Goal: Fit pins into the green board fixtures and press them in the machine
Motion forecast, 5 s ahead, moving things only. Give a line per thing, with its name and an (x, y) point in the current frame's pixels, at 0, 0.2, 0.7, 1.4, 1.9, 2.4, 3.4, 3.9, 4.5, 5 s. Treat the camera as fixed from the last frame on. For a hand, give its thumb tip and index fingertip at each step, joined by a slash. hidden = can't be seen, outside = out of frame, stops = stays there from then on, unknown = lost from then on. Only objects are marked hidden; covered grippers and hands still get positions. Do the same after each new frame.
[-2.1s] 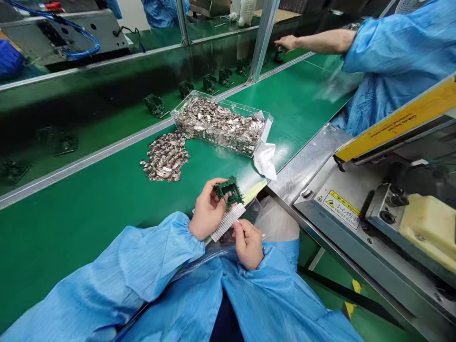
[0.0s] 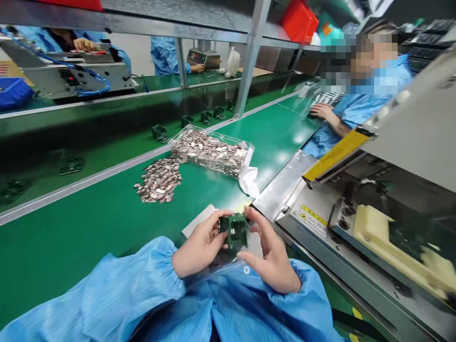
green board fixture: (235, 232) (304, 267) outside (403, 237) stops
green board fixture: (409, 239) (409, 239) (416, 231) (284, 238) (282, 227) (128, 136) (140, 137) stops
green board fixture: hidden hidden hidden hidden (71, 152) (71, 152) (71, 152) (100, 165) (187, 226) (187, 232)
left hand: (231, 235)/(234, 217) (289, 262)/(305, 225) (449, 252)/(424, 206) (292, 247)/(300, 224) (280, 237)/(291, 217) (137, 140)/(124, 132) (102, 164)/(65, 143) (126, 174)/(96, 158) (196, 238)/(183, 217) (187, 233)/(186, 222)
right hand: (236, 248)/(246, 213) (326, 295)/(329, 244) outside outside unknown

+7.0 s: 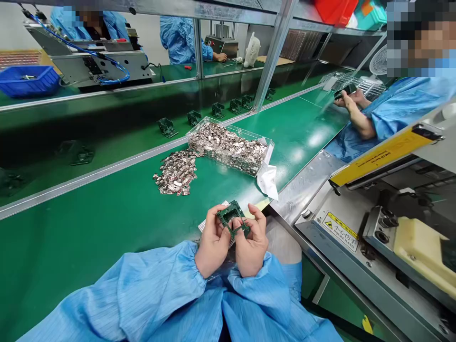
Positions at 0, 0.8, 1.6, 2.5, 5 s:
green board fixture: hidden hidden outside outside (138, 125)
green board fixture: (233, 219) (236, 220) (240, 224) (346, 289) hidden
ribbed sheet of silver pins: (214, 222) (214, 222) (214, 222) (214, 222) (224, 228)
left hand: (232, 221)/(226, 208) (235, 223)/(229, 210) (234, 228)/(236, 213) (332, 283)/(346, 261) (180, 141)/(180, 130)
right hand: (236, 221)/(235, 222) (241, 219)/(239, 221) (239, 220)/(249, 224) (354, 324)/(371, 279) (234, 225)/(246, 229)

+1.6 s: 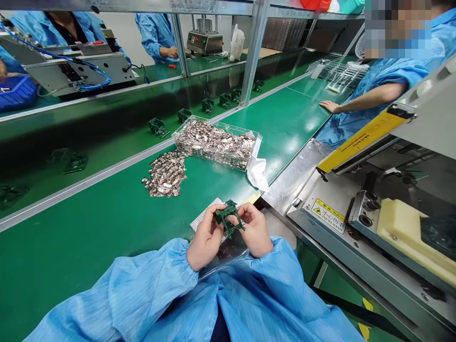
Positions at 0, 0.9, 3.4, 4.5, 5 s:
green board fixture: (442, 235) (442, 235) (122, 130) (138, 129) (138, 129)
green board fixture: (229, 219) (328, 269) hidden hidden hidden
ribbed sheet of silver pins: (208, 218) (208, 218) (215, 223) (221, 222) (217, 222)
left hand: (225, 223)/(226, 208) (317, 266)/(330, 243) (165, 142)/(164, 131) (225, 258)/(227, 220) (222, 246)/(222, 218)
right hand: (228, 215)/(239, 218) (338, 302)/(353, 258) (225, 220)/(239, 223) (250, 215)/(243, 209) (231, 219)/(234, 236)

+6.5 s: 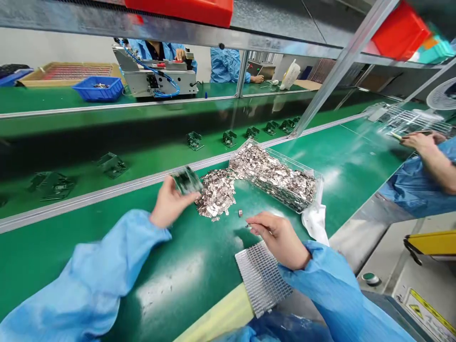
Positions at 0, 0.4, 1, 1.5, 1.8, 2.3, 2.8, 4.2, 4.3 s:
green board fixture: (187, 181) (271, 286) (272, 294) (273, 298) (285, 310) (287, 264) (283, 262) (306, 289) (343, 316)
ribbed sheet of silver pins: (262, 276) (262, 276) (262, 276) (262, 276) (262, 276) (264, 292) (252, 285) (257, 265) (257, 265)
left hand: (201, 194)/(186, 179) (273, 295)/(265, 262) (264, 294)/(264, 269) (264, 295)/(265, 273) (272, 312)/(275, 288) (291, 268)/(282, 247) (284, 264)/(278, 245) (294, 287)/(295, 265) (316, 307)/(323, 284)
right hand: (252, 224)/(244, 225) (278, 287)/(286, 281) (276, 289)/(285, 281) (281, 293)/(290, 296) (292, 310)/(305, 322) (292, 296)/(280, 309) (278, 297)/(271, 310) (305, 293)/(310, 279) (331, 335)/(350, 286)

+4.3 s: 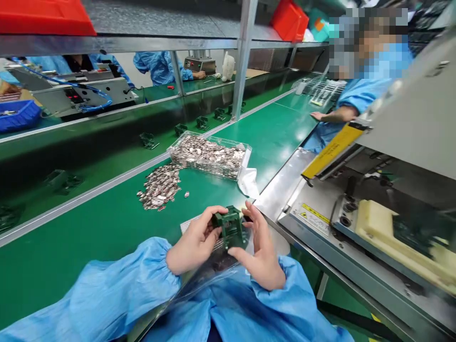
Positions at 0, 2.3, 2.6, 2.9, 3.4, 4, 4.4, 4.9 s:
green board fixture: (418, 237) hidden (140, 148) stops
green board fixture: hidden (67, 171) (62, 168) (60, 164) (60, 164) (101, 166) (176, 210) (195, 222)
right hand: (227, 243)/(243, 209) (187, 168)/(183, 166) (181, 167)/(182, 167) (187, 170)/(187, 170) (188, 173)/(187, 174) (188, 176)/(193, 181) (205, 216)/(206, 218) (209, 225)/(209, 229)

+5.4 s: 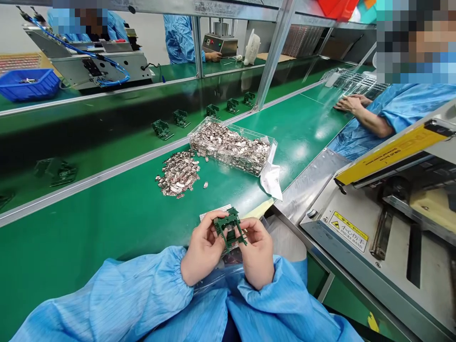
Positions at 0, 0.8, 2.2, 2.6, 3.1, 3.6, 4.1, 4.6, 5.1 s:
green board fixture: hidden hidden hidden outside outside outside (301, 240) (311, 236) (151, 132)
green board fixture: (230, 230) (231, 210) (233, 213) (239, 219) (360, 292) outside outside hidden hidden
ribbed sheet of silver pins: (220, 226) (226, 241) stops
left hand: (230, 230)/(228, 217) (236, 213)/(226, 201) (233, 217)/(231, 204) (233, 223)/(234, 210) (335, 277)/(357, 243) outside (320, 255)/(334, 236) (326, 248)/(324, 226) (156, 135)/(147, 125)
right hand: (234, 227)/(239, 230) (244, 238)/(236, 250) (240, 216)/(239, 215) (236, 217)/(241, 221) (397, 325)/(412, 275) outside outside unknown

